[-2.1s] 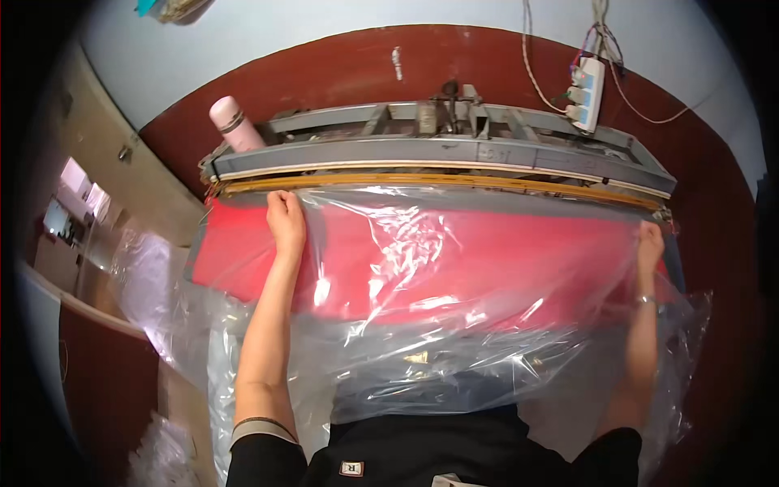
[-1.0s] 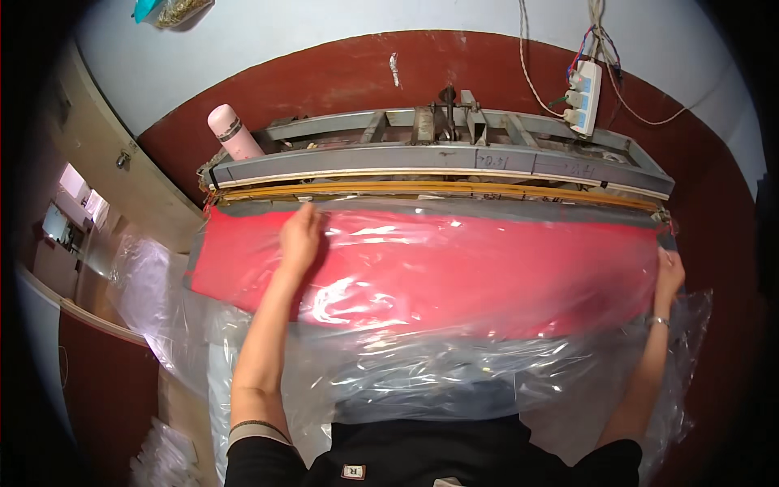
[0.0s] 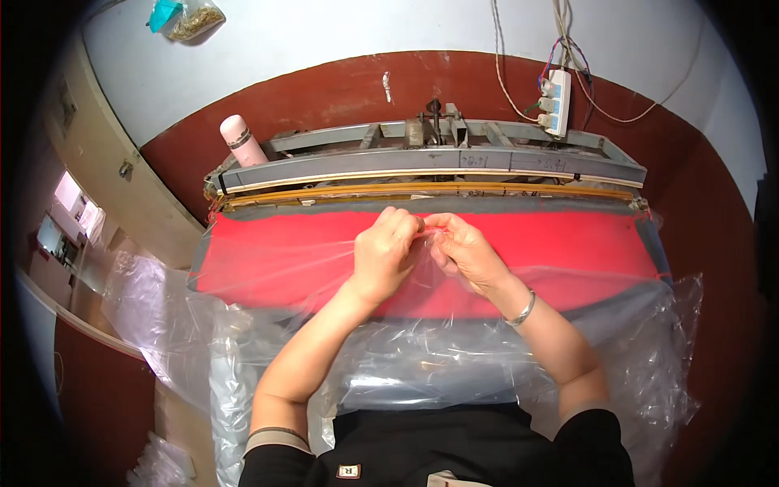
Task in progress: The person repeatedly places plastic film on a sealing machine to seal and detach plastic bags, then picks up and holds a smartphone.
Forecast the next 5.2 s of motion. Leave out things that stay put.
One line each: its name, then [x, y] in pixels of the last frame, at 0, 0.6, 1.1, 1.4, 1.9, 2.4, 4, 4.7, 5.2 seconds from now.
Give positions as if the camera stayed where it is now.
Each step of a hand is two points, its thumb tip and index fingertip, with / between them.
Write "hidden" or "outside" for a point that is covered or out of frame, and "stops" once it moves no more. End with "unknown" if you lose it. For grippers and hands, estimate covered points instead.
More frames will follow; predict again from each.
clear plastic film: [432, 317] [401, 319] [360, 302] [398, 317] [406, 322] [420, 317] [377, 291] [428, 310] [442, 293]
left hand: [421, 239]/[418, 231] [387, 392]/[401, 367] [123, 221]/[121, 225] [250, 254]/[236, 241] [303, 268]/[304, 249] [303, 232]/[298, 230] [229, 228]/[224, 229] [339, 254]/[329, 233] [296, 209]/[296, 213]
right hand: [441, 233]/[430, 231] [584, 184]/[582, 189] [625, 220]/[624, 228] [648, 238]/[648, 243] [661, 249]/[661, 252] [684, 247]/[683, 243] [471, 228]/[475, 224] [641, 256]/[644, 261] [624, 220]/[624, 226]

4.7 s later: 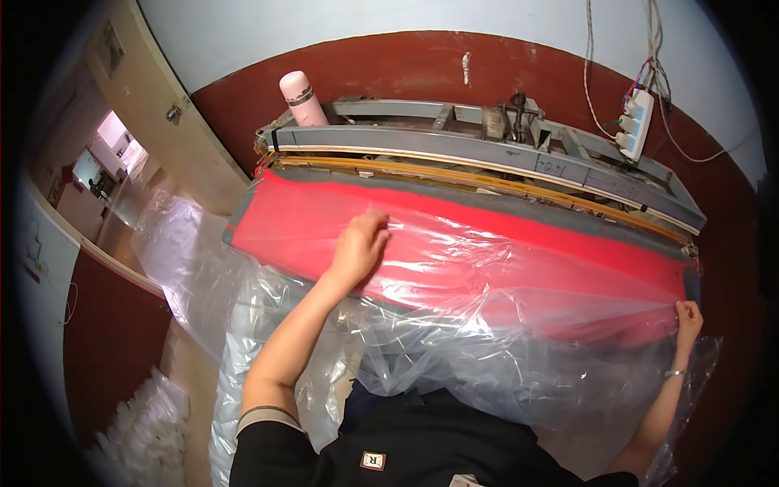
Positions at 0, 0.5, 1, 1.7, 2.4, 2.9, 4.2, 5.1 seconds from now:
clear plastic film: [469, 310] [487, 296] [499, 291] [515, 310] [504, 340] [475, 333] [571, 343] [468, 355]
left hand: [390, 235]/[384, 211] [351, 178]/[351, 183] [350, 165]/[347, 169] [436, 201]/[431, 205] [511, 257]/[505, 252] [495, 246]/[489, 216] [597, 416]/[602, 412] [219, 284]/[231, 275]
right hand: [679, 304]/[681, 310] [673, 263]/[671, 269] [664, 234]/[665, 238] [709, 318]/[709, 323] [523, 259]/[522, 249] [520, 228]/[512, 228] [694, 284]/[691, 292] [693, 281]/[692, 287]

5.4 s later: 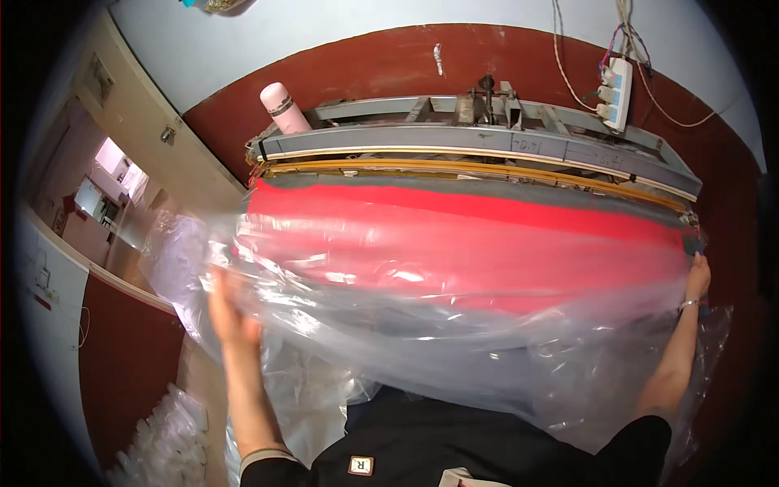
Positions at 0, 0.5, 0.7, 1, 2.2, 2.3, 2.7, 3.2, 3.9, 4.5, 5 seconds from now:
clear plastic film: [450, 310] [439, 304] [443, 314] [446, 314] [500, 274] [493, 276] [474, 291] [422, 295] [465, 309] [488, 278] [484, 274]
left hand: [231, 278]/[238, 269] [231, 267]/[221, 262] [339, 248]/[338, 228] [353, 229]/[351, 210] [303, 167]/[302, 173] [300, 170]/[298, 173] [306, 173]/[304, 172] [295, 231]/[284, 213] [374, 217]/[369, 201] [339, 169]/[340, 174] [333, 169]/[332, 169]
right hand: [698, 253]/[698, 259] [698, 255]/[698, 262] [701, 256]/[700, 264] [714, 267]/[707, 269] [680, 208]/[681, 211] [682, 214]/[684, 215] [659, 175]/[663, 172] [586, 239]/[591, 242] [681, 294]/[682, 299] [657, 208]/[656, 213] [655, 205]/[658, 209]

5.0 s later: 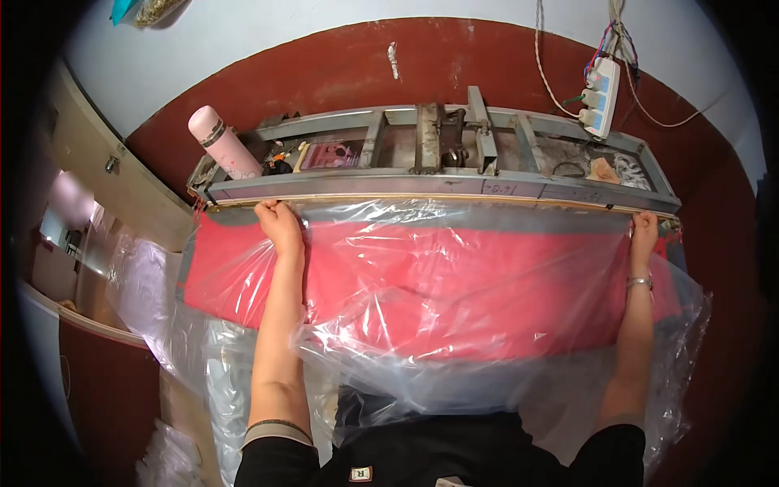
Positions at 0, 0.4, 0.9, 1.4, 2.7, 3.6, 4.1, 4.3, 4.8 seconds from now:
clear plastic film: [456, 310] [463, 313] [500, 363] [446, 384] [518, 355] [499, 365] [509, 364] [481, 362] [439, 358]
left hand: [278, 201]/[277, 201] [298, 217]/[293, 220] [443, 257]/[439, 261] [412, 303]/[396, 297] [496, 368]/[506, 359] [429, 417]/[436, 406] [457, 424]/[473, 403] [271, 352]/[281, 340] [176, 305]/[188, 291]
right hand: [636, 213]/[639, 217] [649, 235]/[651, 240] [679, 253]/[684, 243] [435, 296]/[426, 287] [676, 265]/[674, 273] stops

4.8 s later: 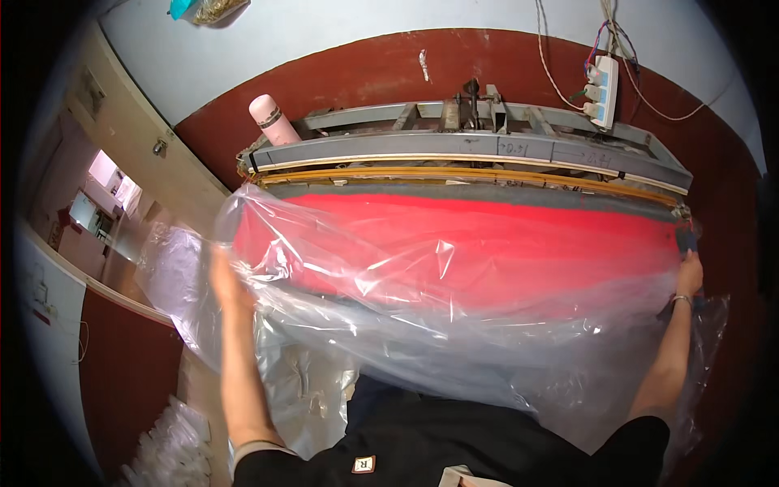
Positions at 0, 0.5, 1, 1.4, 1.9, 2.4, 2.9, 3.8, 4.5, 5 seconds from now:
clear plastic film: [456, 310] [464, 319] [465, 311] [469, 314] [492, 284] [493, 276] [459, 288] [453, 304] [467, 296] [491, 291]
left hand: [223, 250]/[235, 242] [334, 267]/[332, 240] [356, 215]/[351, 214] [358, 211]/[354, 209] [302, 184]/[304, 190] [297, 176]/[295, 182] [298, 193]/[294, 192] [288, 260]/[290, 254] [312, 232]/[315, 230] [348, 202]/[347, 199]
right hand: [690, 249]/[691, 258] [692, 251]/[692, 258] [698, 253]/[696, 260] [710, 265]/[704, 270] [665, 203]/[663, 209] [671, 207]/[674, 209] [594, 159]/[601, 149] [657, 261]/[661, 269] [656, 264]/[660, 271] [657, 268]/[663, 276]

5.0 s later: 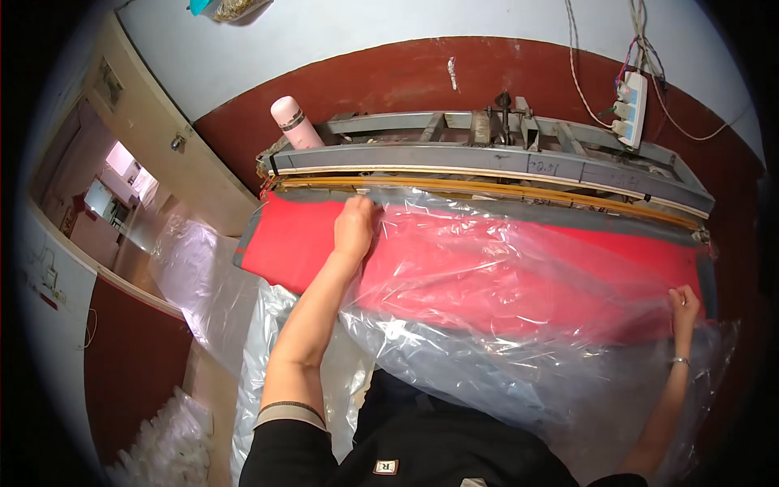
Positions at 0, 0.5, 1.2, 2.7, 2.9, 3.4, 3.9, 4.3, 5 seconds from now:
clear plastic film: [511, 310] [513, 339] [521, 324] [502, 293] [506, 303] [493, 323] [516, 307] [603, 341] [623, 372]
left hand: [370, 212]/[370, 208] [392, 223]/[384, 227] [389, 205]/[386, 206] [341, 201]/[336, 209] [364, 221]/[361, 222] [402, 247]/[396, 244] [387, 340]/[392, 329] [240, 234]/[235, 228] [457, 316]/[465, 324]
right hand: [675, 292]/[680, 301] [689, 342]/[692, 350] [700, 299]/[700, 307] [676, 236]/[675, 241] [699, 305]/[697, 321] [515, 230]/[521, 192] [563, 125]/[551, 125] [691, 228]/[686, 232] [707, 278]/[706, 285]

